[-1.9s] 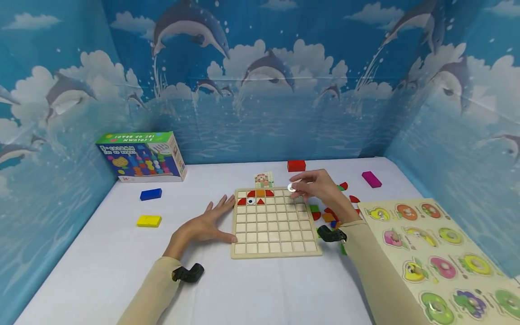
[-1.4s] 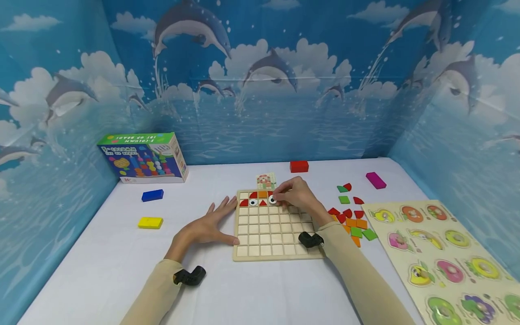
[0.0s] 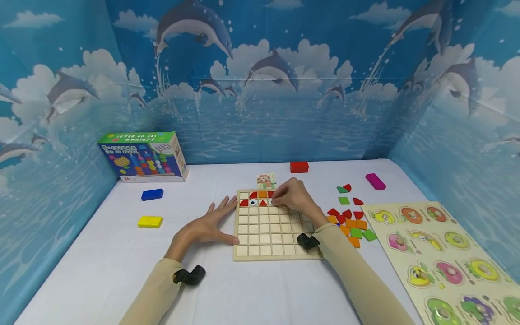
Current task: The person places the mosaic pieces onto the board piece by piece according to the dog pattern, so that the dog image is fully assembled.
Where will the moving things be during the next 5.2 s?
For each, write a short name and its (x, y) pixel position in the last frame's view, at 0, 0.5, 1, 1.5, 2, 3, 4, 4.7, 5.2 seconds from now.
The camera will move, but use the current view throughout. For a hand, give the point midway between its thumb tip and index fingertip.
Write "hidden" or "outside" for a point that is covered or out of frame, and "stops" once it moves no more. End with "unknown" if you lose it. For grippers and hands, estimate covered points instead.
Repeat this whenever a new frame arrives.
red quarter-circle tile: (320, 218) (320, 218) (319, 218) (316, 212) (318, 210) (295, 204) (281, 203) stops
light green square tile: (317, 211) (317, 211) (317, 211) (314, 205) (315, 200) stops
right hand: (280, 201) (297, 193) (326, 213) (325, 212) (325, 211) (302, 199) (287, 199) (292, 204) (291, 203)

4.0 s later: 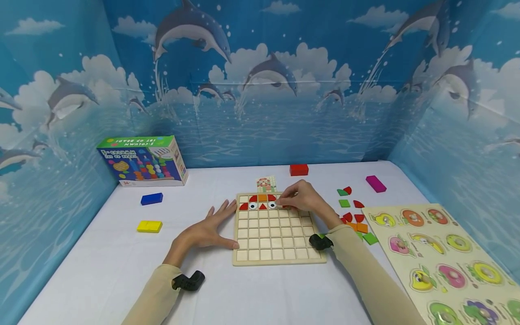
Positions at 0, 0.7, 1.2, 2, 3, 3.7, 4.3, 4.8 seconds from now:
light green square tile: (344, 203) (344, 203) (344, 203) (344, 203) (344, 203) (344, 203) (346, 204) (286, 202)
right hand: (286, 202) (292, 207) (291, 206) (293, 205) (349, 208) (359, 202) (351, 205) (295, 199)

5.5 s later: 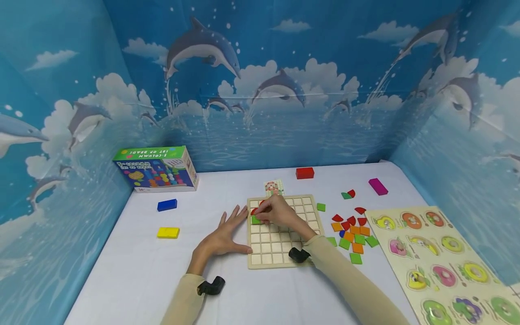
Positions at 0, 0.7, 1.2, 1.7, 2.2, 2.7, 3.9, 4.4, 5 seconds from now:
red quarter-circle tile: (337, 218) (337, 218) (337, 218) (337, 218) (337, 219) (337, 220) (313, 220) (285, 221) (265, 222)
right hand: (263, 216) (260, 217) (261, 219) (267, 220) (306, 215) (341, 212) (318, 213) (292, 216) (271, 217)

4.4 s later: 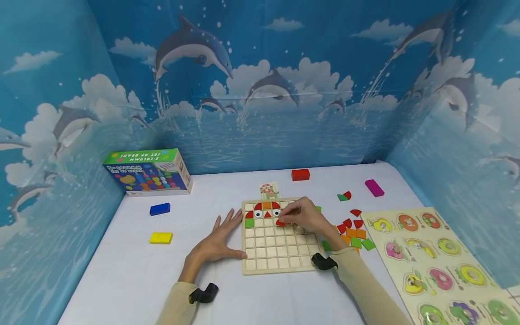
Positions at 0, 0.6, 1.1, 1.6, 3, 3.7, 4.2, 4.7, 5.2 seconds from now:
red quarter-circle tile: (280, 223) (260, 224) stops
red quarter-circle tile: (348, 195) (348, 195) (348, 195) (348, 195) (348, 195) (346, 198) (337, 199) (330, 189) (333, 190)
right hand: (287, 219) (265, 219) (265, 221) (275, 220) (359, 189) (356, 196) (351, 201) (344, 192) (338, 193)

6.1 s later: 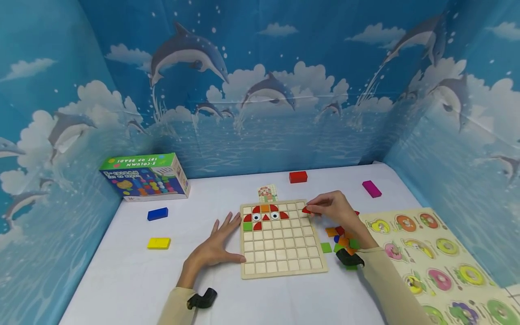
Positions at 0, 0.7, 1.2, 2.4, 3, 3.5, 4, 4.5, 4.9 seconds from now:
red quarter-circle tile: (306, 210) (280, 224) stops
right hand: (316, 207) (289, 219) (285, 218) (283, 224) (298, 217) (322, 209) (323, 211) (324, 212) (325, 207)

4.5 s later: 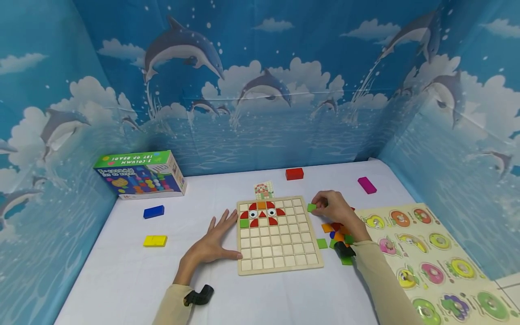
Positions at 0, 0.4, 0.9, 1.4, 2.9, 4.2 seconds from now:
light green square tile: (311, 208) (312, 207) (301, 210) (286, 218) stops
right hand: (320, 208) (321, 203) (312, 206) (296, 214) (301, 209) (356, 211)

